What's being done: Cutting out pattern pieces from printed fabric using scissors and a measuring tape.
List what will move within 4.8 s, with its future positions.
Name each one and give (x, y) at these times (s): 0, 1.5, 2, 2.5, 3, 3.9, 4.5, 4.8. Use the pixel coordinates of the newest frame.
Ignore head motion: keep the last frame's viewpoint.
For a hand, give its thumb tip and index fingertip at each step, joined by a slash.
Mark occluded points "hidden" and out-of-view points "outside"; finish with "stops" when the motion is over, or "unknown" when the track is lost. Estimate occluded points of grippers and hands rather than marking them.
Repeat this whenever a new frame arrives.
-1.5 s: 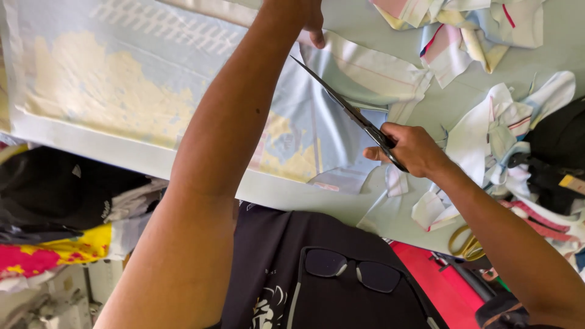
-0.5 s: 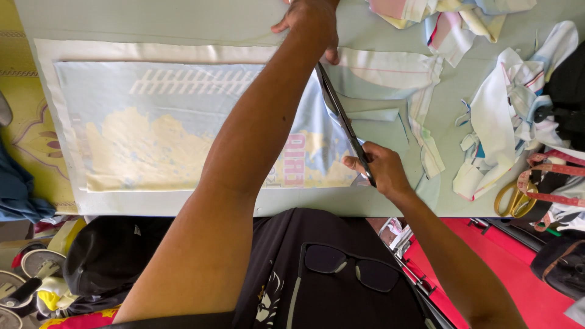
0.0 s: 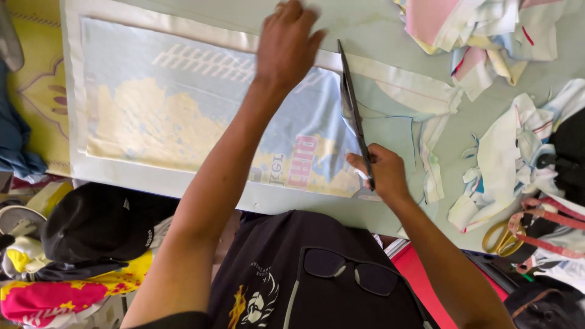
black tailor's scissors: (356, 121) (358, 77) (335, 70) (310, 65) (279, 61) (206, 47) (170, 37) (136, 30)
pastel printed fabric panel: (206, 111) (228, 114) (224, 117) (233, 125) stops
left hand: (321, 33)/(313, 21) (250, 116)/(252, 110) (240, 120)/(249, 120) (173, 74)/(151, 56) (170, 75)/(146, 54) (164, 73)/(134, 53) (172, 76)/(146, 55) (171, 77)/(144, 55)
right hand: (347, 155)/(368, 169) (379, 114)/(411, 95) (358, 107)/(389, 83) (330, 100)/(364, 79) (300, 97)/(332, 79) (228, 84)/(261, 64) (196, 76)/(230, 57) (161, 74)/(196, 48)

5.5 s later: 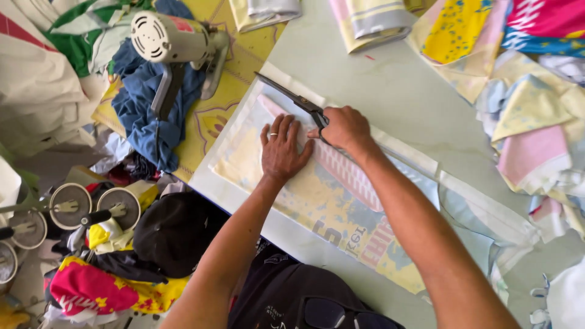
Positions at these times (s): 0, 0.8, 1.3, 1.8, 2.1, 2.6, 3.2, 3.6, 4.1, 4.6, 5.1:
black tailor's scissors: (300, 101) (541, 319) (487, 305) outside outside (332, 292) (322, 280) (322, 263) (322, 250) (323, 236) (323, 218)
pastel printed fabric panel: (324, 187) (332, 184) (323, 184) (335, 178) (423, 201) (411, 221) stops
left hand: (311, 142)/(299, 122) (407, 234)/(406, 224) (383, 225)/(381, 217) (423, 218)/(422, 214) (525, 255)/(519, 228) (314, 260)/(312, 248) (315, 251)/(315, 250) (314, 253)/(312, 252) (312, 256)/(308, 255) stops
right hand: (316, 131)/(325, 122) outside outside outside outside outside (305, 312)/(315, 320) (308, 294)/(315, 307) (309, 276)/(316, 288) (309, 260)/(316, 274) (309, 241)/(319, 253)

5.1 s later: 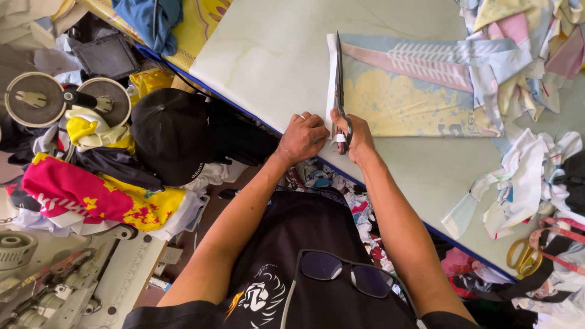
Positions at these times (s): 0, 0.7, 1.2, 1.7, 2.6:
black tailor's scissors: (339, 96) (339, 83) (432, 162) (461, 173) (461, 173)
pastel printed fabric panel: (420, 87) (420, 87) (420, 87) (389, 60) (393, 55)
short white fabric strip: (332, 84) (330, 86) (310, 114) (523, 123) hidden
white fabric scraps: (518, 186) (518, 186) (518, 186) (518, 186) (499, 164)
left hand: (326, 138)/(323, 138) (326, 138)/(323, 138) (313, 128)/(312, 121) (301, 72)/(305, 69) (313, 71)/(307, 60)
right hand: (331, 108)/(337, 129) (332, 96)/(337, 117) (411, 178)/(415, 190) (470, 200)/(471, 201) (511, 181)/(514, 169)

